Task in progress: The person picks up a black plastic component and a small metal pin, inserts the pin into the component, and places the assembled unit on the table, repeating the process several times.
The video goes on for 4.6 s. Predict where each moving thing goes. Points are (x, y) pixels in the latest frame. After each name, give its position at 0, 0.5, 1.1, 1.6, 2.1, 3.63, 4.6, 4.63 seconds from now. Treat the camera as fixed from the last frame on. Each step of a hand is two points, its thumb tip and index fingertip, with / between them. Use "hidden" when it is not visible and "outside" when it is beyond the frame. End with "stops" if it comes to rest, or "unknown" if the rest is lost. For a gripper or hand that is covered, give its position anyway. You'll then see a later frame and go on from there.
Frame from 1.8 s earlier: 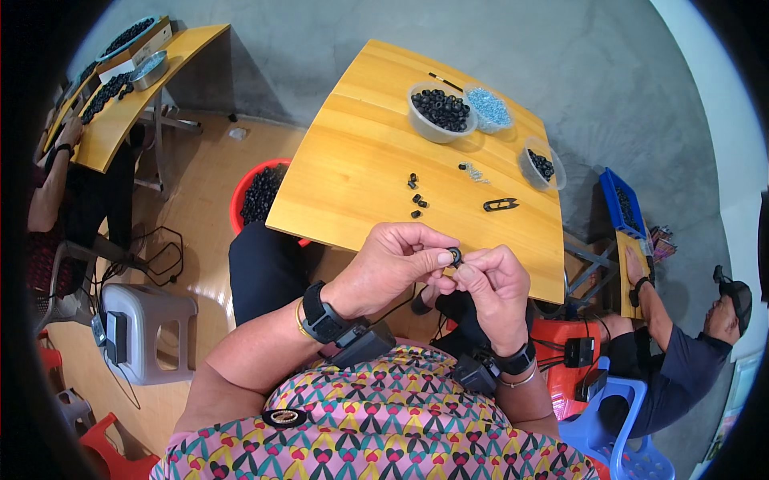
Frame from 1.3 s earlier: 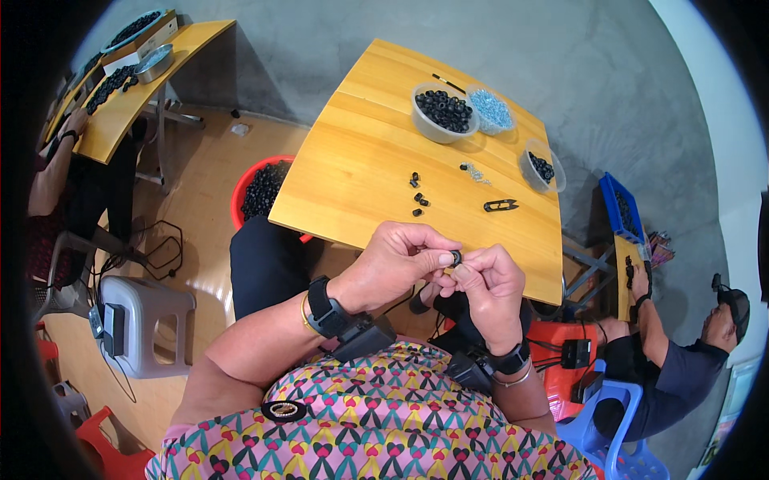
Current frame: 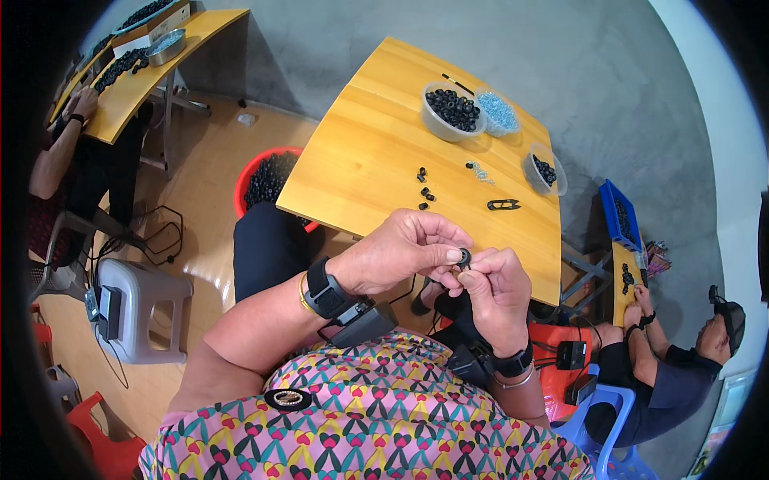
left hand: (454, 254)/(467, 246) (458, 256)/(465, 222) (453, 246)/(456, 251) (453, 246)/(457, 248) (456, 251)/(458, 251) (452, 256)/(462, 238) (449, 265)/(456, 259) (449, 265)/(456, 258)
right hand: (463, 272)/(474, 272) (466, 273)/(467, 246) (459, 271)/(461, 248) (464, 264)/(475, 265) (463, 269)/(471, 272) (442, 277)/(448, 251) (429, 284)/(437, 253) (429, 284)/(437, 252)

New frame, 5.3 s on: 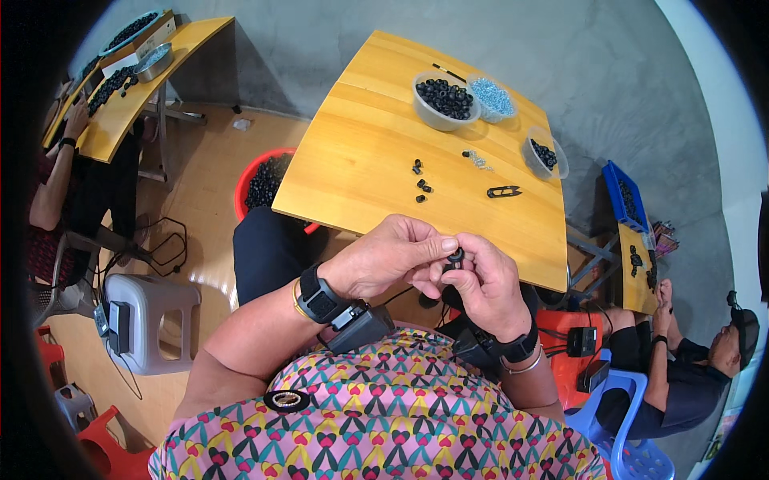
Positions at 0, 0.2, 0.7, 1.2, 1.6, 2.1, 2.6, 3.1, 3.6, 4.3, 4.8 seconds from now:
round black plastic shell: (455, 254) (454, 257) (459, 252) (454, 266) (458, 252) (457, 244) (442, 237) (458, 243) (458, 258) (457, 237) (457, 224)
left hand: (446, 239)/(450, 263) (447, 243)/(452, 265) (462, 290)/(468, 210) (488, 310)/(480, 258) (482, 276)/(479, 248) (456, 247)/(455, 263) (447, 244)/(450, 259) (464, 318)/(458, 193) (494, 298)/(481, 245) (465, 235)/(472, 236) (448, 226)/(456, 226)
right hand: (442, 273)/(455, 243) (440, 277)/(450, 246) (446, 267)/(456, 238) (432, 281)/(450, 251) (438, 270)/(450, 243) (441, 263)/(454, 236) (434, 260)/(440, 230) (444, 263)/(451, 231) (439, 273)/(451, 242) (476, 241)/(465, 214) (484, 227)/(471, 229)

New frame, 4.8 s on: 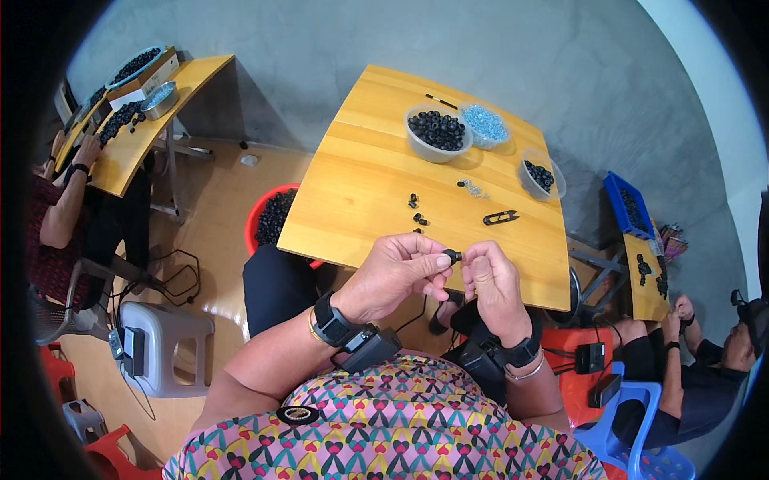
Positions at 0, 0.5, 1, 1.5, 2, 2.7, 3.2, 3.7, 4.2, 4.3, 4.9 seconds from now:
handful of black plastic parts: hidden hidden hidden hidden hidden hidden hidden hidden hidden (430, 132) (457, 147)
left hand: (440, 259)/(448, 258) (440, 260)/(444, 268) (413, 216)/(420, 218) (409, 221)/(414, 223) (434, 260)/(430, 269) (431, 258)/(434, 264) (432, 256)/(434, 262) (433, 256)/(434, 261) (432, 257)/(434, 261) (432, 256)/(435, 259) (421, 248)/(417, 229)
right hand: (475, 257)/(465, 259) (460, 263)/(462, 251) (548, 182)/(558, 171) (465, 194)/(465, 187) (473, 171)/(476, 169) (431, 132)/(442, 117) (412, 153)/(420, 138) (407, 147)/(420, 141) (415, 134)/(427, 139) (420, 134)/(431, 138) (453, 119)/(455, 131)

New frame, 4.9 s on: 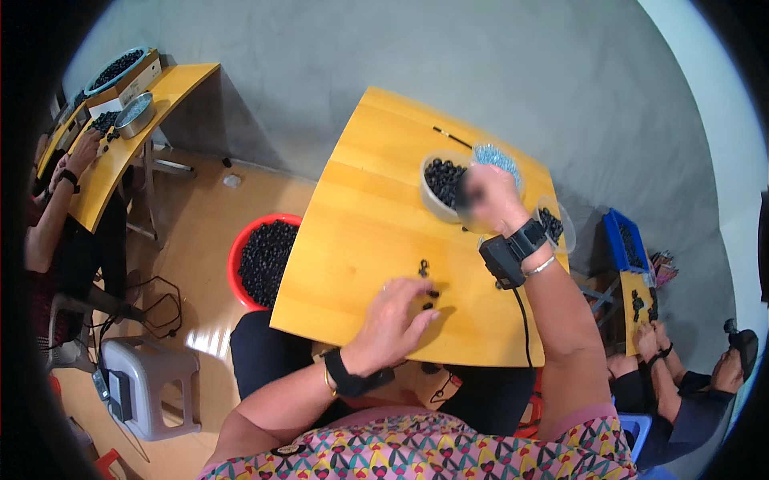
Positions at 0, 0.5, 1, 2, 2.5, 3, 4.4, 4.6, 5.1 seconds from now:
large clear tub of black parts: (449, 186) (449, 186) (449, 186) (454, 184) (434, 167) stops
handful of black plastic parts: (471, 197) (449, 230) (428, 263) (430, 252) stops
left hand: (433, 322)/(428, 300) (430, 296)/(398, 240) (438, 288)/(400, 234) (429, 296)/(397, 230) (425, 277)/(408, 217) (413, 299)/(403, 243) (447, 292)/(448, 286) stops
right hand: (471, 167)/(472, 181) (411, 250)/(419, 246) (432, 232)/(416, 233) (466, 230)/(477, 206) (449, 204)/(451, 183) (480, 296)/(483, 297) (495, 281)/(498, 274) (494, 289)/(495, 281) (469, 312)/(470, 308)

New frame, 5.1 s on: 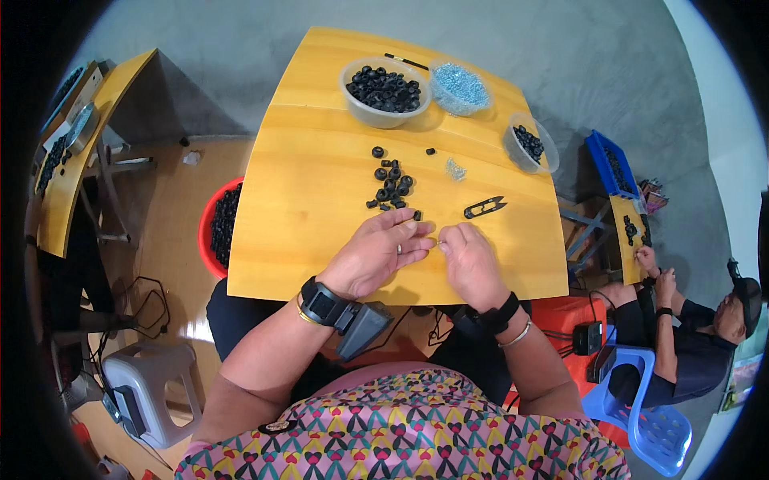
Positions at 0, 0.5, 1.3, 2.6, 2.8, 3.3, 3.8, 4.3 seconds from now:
round black plastic shell: hidden hidden hidden (403, 183) (405, 180) (424, 205) (417, 219) (422, 226)
left hand: (407, 225)/(414, 218) (409, 226)/(417, 224) (418, 248)/(425, 263) (431, 264)/(430, 276) (432, 263)/(431, 274) (402, 220)/(420, 226) (401, 222)/(420, 228) (402, 224)/(413, 231)
right hand: (442, 246)/(443, 242) (464, 222)/(462, 218) (465, 239)/(467, 238) (417, 184)/(411, 174) (413, 188)/(407, 174) (430, 219)/(419, 202) (424, 231)/(408, 214) (424, 242)/(415, 216)

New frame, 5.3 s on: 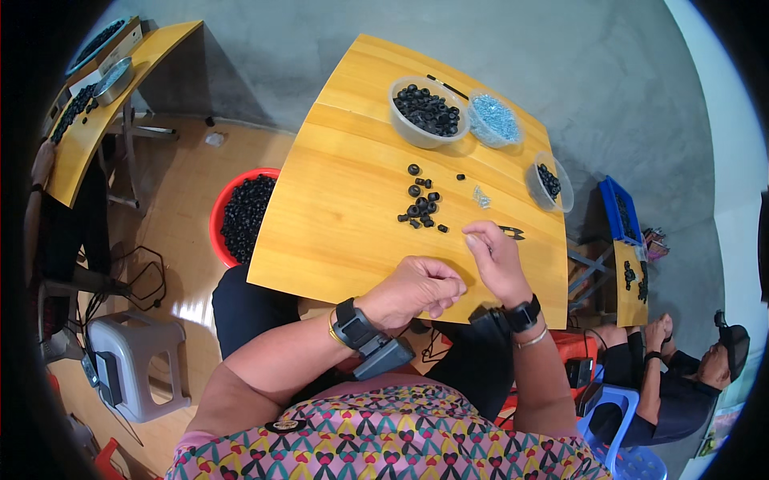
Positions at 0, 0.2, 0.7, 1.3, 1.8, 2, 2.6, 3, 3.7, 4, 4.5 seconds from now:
round black plastic shell: (451, 263) (449, 267) (451, 258) (446, 249) (453, 254) (453, 255) (447, 255) (448, 246) stops
small black plastic plunger: (442, 228) (442, 228) (442, 228) (442, 228) (442, 228) (442, 228) (442, 228) (452, 225) (465, 247) (461, 247) (457, 251)
left hand: (461, 288)/(462, 290) (451, 276)/(459, 268) (451, 264)/(459, 257) (436, 240)/(450, 246) (444, 249)/(457, 250) (446, 251)/(456, 253) (438, 252)/(451, 255) (434, 243)/(454, 240) (434, 242)/(450, 238) (435, 243)/(451, 237) (442, 249)/(451, 242)
right hand: (471, 243)/(465, 235) (476, 232)/(471, 224) (498, 241)/(479, 237) (477, 257)/(468, 246) (464, 259)/(464, 253) (460, 260)/(462, 255) (465, 247)/(464, 245) (453, 231)/(456, 225) (471, 252)/(466, 245) (463, 255)/(467, 250) (458, 258)/(463, 257)

